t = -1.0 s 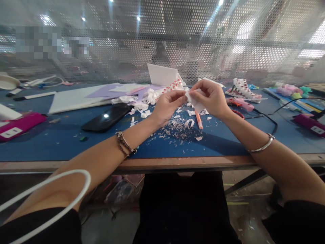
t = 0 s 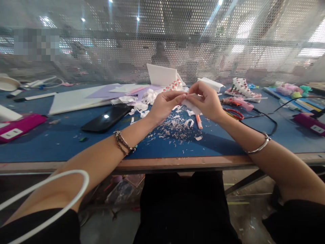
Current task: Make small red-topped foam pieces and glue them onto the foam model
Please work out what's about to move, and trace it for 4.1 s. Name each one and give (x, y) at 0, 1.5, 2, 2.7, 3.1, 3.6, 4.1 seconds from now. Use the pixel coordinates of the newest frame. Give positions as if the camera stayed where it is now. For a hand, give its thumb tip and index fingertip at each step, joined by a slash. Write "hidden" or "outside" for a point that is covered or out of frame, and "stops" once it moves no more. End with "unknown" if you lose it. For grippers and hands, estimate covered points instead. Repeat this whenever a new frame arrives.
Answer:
white paper strip: (191, 105) (192, 105) (192, 104) (191, 105) (190, 103) (186, 98) (188, 100)
left hand: (185, 96)/(187, 95) (188, 97)/(192, 95) (187, 98)/(193, 94) (185, 103)/(188, 95) (183, 99)/(185, 95) stops
right hand: (187, 97)/(190, 96) (186, 98)/(192, 99) (187, 97)/(191, 99) (188, 98)/(188, 99) (191, 98)/(186, 95) (188, 100)/(183, 100) (188, 98)/(189, 99)

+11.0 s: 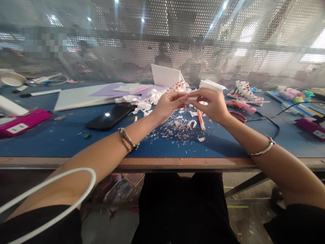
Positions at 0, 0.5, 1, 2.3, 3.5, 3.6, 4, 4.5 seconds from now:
left hand: (187, 97)/(190, 96) (188, 97)/(189, 96) (185, 95)/(187, 94) (188, 98)/(190, 95) (189, 100)/(192, 97) (190, 100)/(193, 96) (188, 97)/(191, 90) (187, 98)/(191, 94)
right hand: (192, 101)/(187, 98) (193, 100)/(190, 100) (193, 100)/(188, 92) (193, 97)/(190, 96) (192, 100)/(195, 102) (192, 99)/(197, 102) (192, 99)/(195, 100) (194, 99)/(193, 101)

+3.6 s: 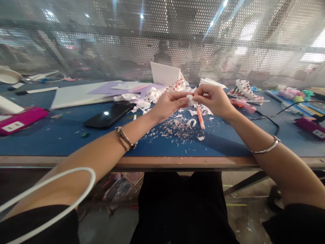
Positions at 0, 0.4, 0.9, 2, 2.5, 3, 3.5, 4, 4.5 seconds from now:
white paper strip: (190, 100) (190, 96) (189, 96) (191, 92) (191, 90) (188, 101) (190, 106) (190, 100) (192, 97)
left hand: (190, 99)/(193, 95) (188, 96)/(192, 88) (187, 96)/(191, 93) (187, 99)/(188, 102) (176, 95)/(178, 95) (178, 99)/(181, 104) (189, 106)/(184, 113) (182, 96)/(179, 102) (173, 90)/(175, 91)
right hand: (192, 97)/(197, 100) (192, 97)/(195, 99) (194, 98)/(193, 99) (204, 91)/(203, 94) (213, 86)/(211, 87) (193, 105)/(194, 95) (191, 105)/(192, 106) (195, 101)/(197, 102) (200, 99)/(203, 102)

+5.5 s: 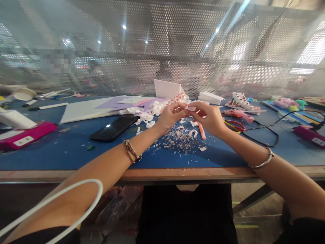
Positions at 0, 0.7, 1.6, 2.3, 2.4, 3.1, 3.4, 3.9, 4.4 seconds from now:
white paper strip: (190, 109) (186, 113) (186, 113) (187, 117) (187, 117) (187, 119) (187, 120) (188, 120) (186, 118)
left hand: (189, 111)/(186, 111) (189, 108)/(186, 114) (188, 107)/(185, 119) (191, 111)/(186, 120) (190, 110)/(184, 120) (187, 107)/(187, 113) (186, 107)/(187, 112) (188, 108)/(190, 112) (190, 108)/(190, 115)
right hand: (191, 113)/(187, 108) (190, 115)/(188, 117) (189, 118)/(187, 118) (192, 113)/(192, 111) (193, 112)/(192, 110) (192, 116)/(188, 113) (192, 115)/(188, 113) (192, 111)/(194, 111) (192, 111)/(195, 110)

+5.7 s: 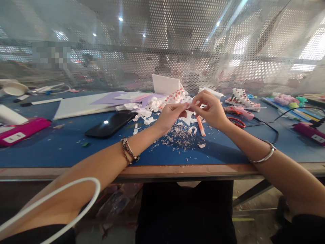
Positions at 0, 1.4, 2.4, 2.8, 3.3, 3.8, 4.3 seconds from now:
left hand: (189, 104)/(190, 111) (188, 105)/(189, 111) (187, 105)/(189, 110) (194, 113)/(189, 103) (194, 112)/(190, 112) (190, 110)/(189, 110) (189, 106)/(190, 107)
right hand: (191, 107)/(193, 107) (194, 108)/(189, 105) (199, 104)/(193, 106) (195, 107)/(195, 108) (193, 111)/(192, 110) (192, 110)/(189, 105) (193, 108)/(187, 106)

